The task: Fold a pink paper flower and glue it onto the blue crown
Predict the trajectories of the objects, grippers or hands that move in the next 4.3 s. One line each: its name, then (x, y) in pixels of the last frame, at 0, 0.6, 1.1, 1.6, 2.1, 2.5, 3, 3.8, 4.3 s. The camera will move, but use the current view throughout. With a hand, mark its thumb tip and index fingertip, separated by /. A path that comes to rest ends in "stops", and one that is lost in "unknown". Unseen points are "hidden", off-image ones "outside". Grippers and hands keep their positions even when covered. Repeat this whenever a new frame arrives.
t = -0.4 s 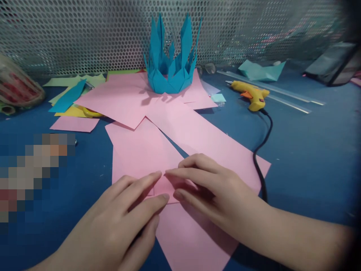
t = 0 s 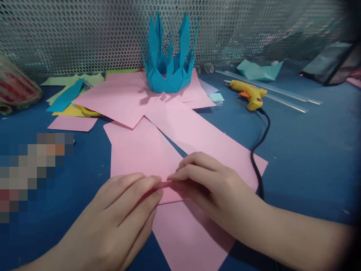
left hand: (148, 210)/(163, 196) (145, 212)/(157, 205) (144, 210)/(158, 205) (139, 211)/(156, 199) (134, 214)/(158, 200) (133, 224)/(161, 204) (138, 228)/(163, 206) (137, 228)/(164, 207) (142, 224)/(166, 207)
right hand: (177, 180)/(169, 185) (178, 188)/(165, 186) (177, 183)/(166, 186) (177, 183)/(167, 188) (180, 187)/(166, 189) (186, 193)/(174, 201) (189, 197)/(176, 206) (187, 193)/(175, 197) (193, 195)/(179, 200)

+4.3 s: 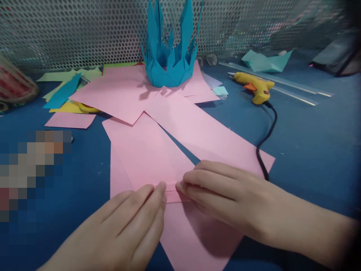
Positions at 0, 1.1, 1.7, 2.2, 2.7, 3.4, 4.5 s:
small folded pink paper: (171, 193) (172, 194) (172, 194) (173, 194) (175, 193) (169, 197) (168, 199)
left hand: (143, 224)/(168, 206) (137, 227)/(165, 200) (146, 229)/(164, 202) (146, 230)/(168, 203) (142, 225)/(163, 201) (152, 203)/(159, 216) (159, 202)/(163, 216)
right hand: (198, 195)/(182, 199) (200, 190)/(183, 196) (202, 201)/(198, 215) (190, 195)/(183, 197) (209, 194)/(210, 205) (174, 192)/(183, 204) (171, 198)/(171, 203)

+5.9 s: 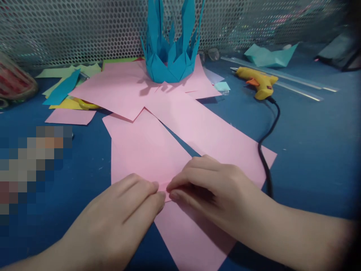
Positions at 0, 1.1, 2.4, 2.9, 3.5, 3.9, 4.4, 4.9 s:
small folded pink paper: (167, 193) (170, 190) (167, 193) (167, 194) (174, 193) (170, 191) (171, 168) (178, 195)
left hand: (149, 206)/(165, 200) (146, 242)/(161, 203) (132, 224)/(163, 202) (135, 229)/(166, 209) (129, 234)/(160, 217) (136, 223)/(158, 211) (148, 193)/(145, 159) (161, 187)/(165, 173)
right hand: (174, 187)/(169, 192) (193, 179)/(194, 179) (189, 192)/(176, 196) (186, 194)/(166, 186) (179, 202)/(191, 191) (180, 189)/(179, 182) (184, 165)/(182, 183) (182, 186)/(184, 199)

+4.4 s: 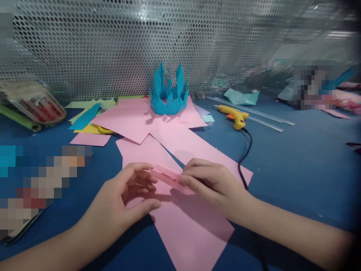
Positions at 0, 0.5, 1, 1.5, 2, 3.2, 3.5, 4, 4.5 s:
small folded pink paper: (172, 178) (177, 193) (186, 182) (195, 198) (190, 170) (196, 180) (195, 177) (191, 186) (191, 183)
left hand: (156, 196)/(154, 171) (166, 188)/(169, 178) (176, 185)/(184, 195) (184, 215)/(196, 204) (161, 180)/(187, 177) (187, 188)/(193, 195) (190, 187)/(195, 193) (174, 180)/(186, 180) (171, 179)/(185, 186)
right hand: (181, 176)/(180, 190) (179, 185)/(181, 199) (190, 183)/(183, 169) (210, 195)/(187, 178) (201, 163)/(188, 152) (200, 173)/(197, 186) (202, 177)/(200, 190) (198, 193)/(195, 200) (186, 186)/(186, 181)

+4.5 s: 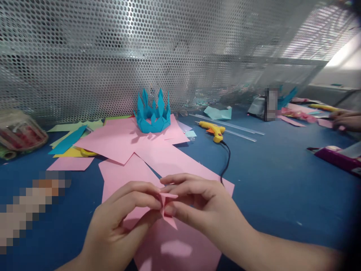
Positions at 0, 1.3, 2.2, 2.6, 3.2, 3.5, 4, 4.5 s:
small folded pink paper: (167, 206) (168, 199) (170, 196) (170, 196) (172, 197) (173, 200) (167, 199) (166, 202)
left hand: (149, 204)/(161, 210) (152, 209)/(167, 209) (154, 204)/(171, 207) (150, 205)/(167, 205) (160, 201)/(168, 190) (167, 214)/(170, 190) (168, 201)/(174, 193) (172, 201)/(179, 193)
right hand: (160, 210)/(160, 204) (160, 206)/(160, 207) (165, 193)/(159, 200) (162, 196)/(160, 208) (169, 203)/(180, 209) (171, 206)/(176, 201) (164, 194)/(172, 191) (163, 197)/(171, 189)

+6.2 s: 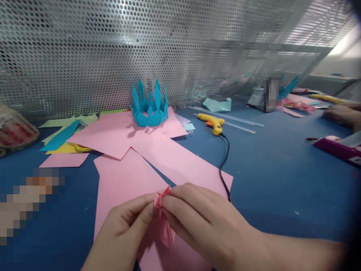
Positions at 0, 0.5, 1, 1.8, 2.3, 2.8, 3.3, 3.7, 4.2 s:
small folded pink paper: (162, 211) (157, 202) (149, 201) (152, 213) (153, 218) (158, 222) (158, 224) (160, 215) (157, 223)
left hand: (169, 201)/(177, 202) (159, 191)/(165, 188) (160, 195)/(160, 190) (163, 200)/(153, 187) (161, 202)/(156, 191) (157, 205)/(159, 193) (161, 207)/(158, 193) (151, 191)/(155, 194) (154, 197)/(149, 223)
right hand: (169, 210)/(161, 210) (170, 213)/(155, 202) (172, 208)/(158, 207) (156, 206)/(151, 215) (158, 212)/(154, 221) (158, 217)/(163, 225) (150, 216)/(165, 220) (152, 208)/(166, 210) (156, 209)/(165, 220)

